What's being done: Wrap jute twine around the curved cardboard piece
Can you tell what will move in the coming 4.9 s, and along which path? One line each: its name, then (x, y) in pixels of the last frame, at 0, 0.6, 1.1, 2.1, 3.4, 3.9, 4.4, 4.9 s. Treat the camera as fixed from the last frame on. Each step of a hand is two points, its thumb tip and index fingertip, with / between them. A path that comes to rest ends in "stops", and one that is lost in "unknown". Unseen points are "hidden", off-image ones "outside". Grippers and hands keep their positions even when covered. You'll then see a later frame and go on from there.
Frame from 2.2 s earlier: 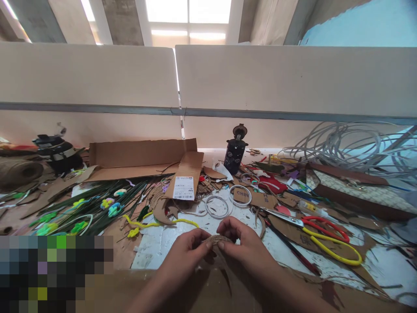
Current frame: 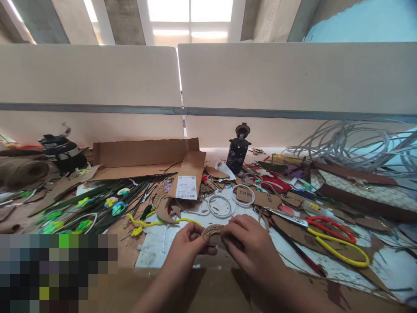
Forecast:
curved cardboard piece: (215, 237) (216, 238) (220, 237) (221, 247) (219, 251) (215, 245) (216, 246) (214, 252)
jute twine: (214, 230) (215, 230) (220, 231) (219, 238) (219, 238) (215, 236) (217, 235) (216, 239)
left hand: (219, 234)/(206, 236) (220, 238)/(207, 236) (221, 241)/(210, 238) (221, 245)/(217, 248) unknown
right hand: (227, 237)/(224, 241) (226, 237)/(223, 241) (230, 236)/(228, 228) (225, 242)/(222, 236) (227, 242)/(224, 238) (229, 237)/(225, 241) (230, 236)/(227, 242) (229, 241)/(226, 245)

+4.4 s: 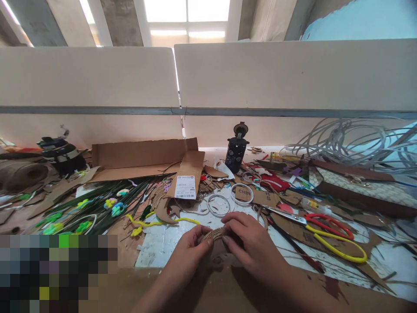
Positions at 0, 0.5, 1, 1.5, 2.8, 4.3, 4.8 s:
curved cardboard piece: (214, 245) (213, 250) (218, 252) (214, 246) (217, 254) (223, 267) (209, 262)
jute twine: (216, 234) (215, 238) (218, 239) (216, 233) (217, 239) (223, 247) (218, 234)
left hand: (219, 240)/(215, 238) (218, 243)/(216, 245) (221, 242)/(221, 242) (215, 235)/(212, 239) (217, 243)/(220, 249) (218, 257)/(222, 247) (215, 238)/(210, 239)
right hand: (229, 235)/(225, 240) (227, 240)/(224, 243) (225, 243)/(220, 237) (229, 234)/(226, 238) (227, 241)/(224, 243) unknown

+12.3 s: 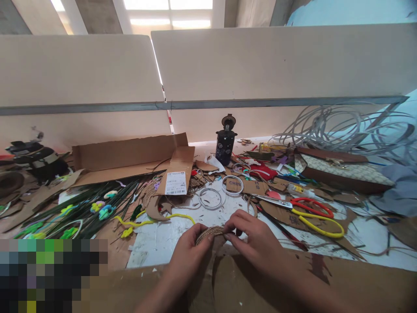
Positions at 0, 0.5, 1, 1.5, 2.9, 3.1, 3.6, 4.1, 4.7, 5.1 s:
left hand: (214, 235)/(214, 237) (215, 236)/(214, 240) (217, 237)/(217, 241) (214, 234)/(212, 239) (214, 236)/(215, 240) (215, 238)/(215, 242) (215, 239)/(214, 243) (214, 237)/(212, 244) (214, 234)/(212, 245) (219, 233)/(216, 246)
right hand: (229, 231)/(227, 237) (228, 236)/(226, 237) (221, 239)/(223, 237) (221, 235)/(222, 234) (224, 238)/(223, 236) (223, 240)/(224, 238) (221, 240)/(220, 241) (223, 241)/(222, 244) (222, 237)/(226, 237) (223, 232)/(227, 234)

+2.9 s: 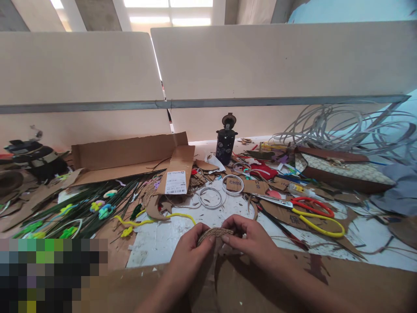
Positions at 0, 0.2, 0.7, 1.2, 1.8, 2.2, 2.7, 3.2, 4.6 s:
curved cardboard piece: (210, 259) (210, 259) (210, 261) (209, 263) (209, 263) (211, 263) (213, 268) (211, 268) (207, 265)
left hand: (214, 235)/(215, 239) (215, 237)/(215, 242) (215, 239)/(214, 242) (215, 236)/(212, 243) (214, 234)/(212, 244) (219, 233)/(216, 246) (222, 238)/(216, 251) (221, 238)/(219, 252) (217, 233)/(213, 245)
right hand: (224, 238)/(223, 235) (223, 240)/(224, 237) (222, 239)/(220, 240) (223, 240)/(223, 243) (222, 236)/(226, 237) (223, 232)/(228, 233) (221, 235)/(227, 244) (222, 236)/(226, 243) (223, 232)/(229, 241)

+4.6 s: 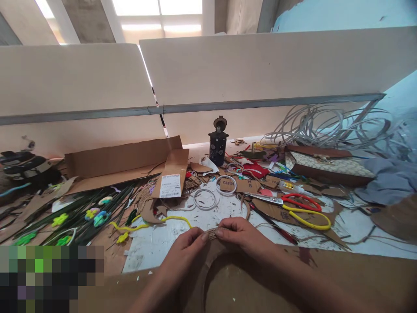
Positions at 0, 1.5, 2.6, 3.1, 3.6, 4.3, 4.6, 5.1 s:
curved cardboard piece: (201, 265) outside (262, 303) (258, 297) (256, 294) (259, 299) (266, 302) (285, 298)
scissors with red and yellow handles: (289, 205) (289, 205) (283, 205) (291, 205) (295, 200) (322, 221) (314, 265) (288, 258)
jute twine: (212, 232) (256, 236) (245, 233) (246, 232) (245, 232) (245, 233) (236, 228) (239, 230)
left hand: (210, 233)/(206, 245) (246, 235)/(231, 236) (233, 238)/(229, 233) (233, 237)/(228, 238) (231, 236)/(228, 239) (230, 234)/(224, 240) (229, 233)/(228, 240) (241, 237)/(240, 242)
right hand: (215, 232)/(222, 240) (282, 220)/(278, 221) (300, 207)/(283, 200) (304, 207)/(285, 200) (309, 205)/(287, 192) (314, 226)/(295, 206) (324, 294)/(291, 250) (302, 286)/(280, 259)

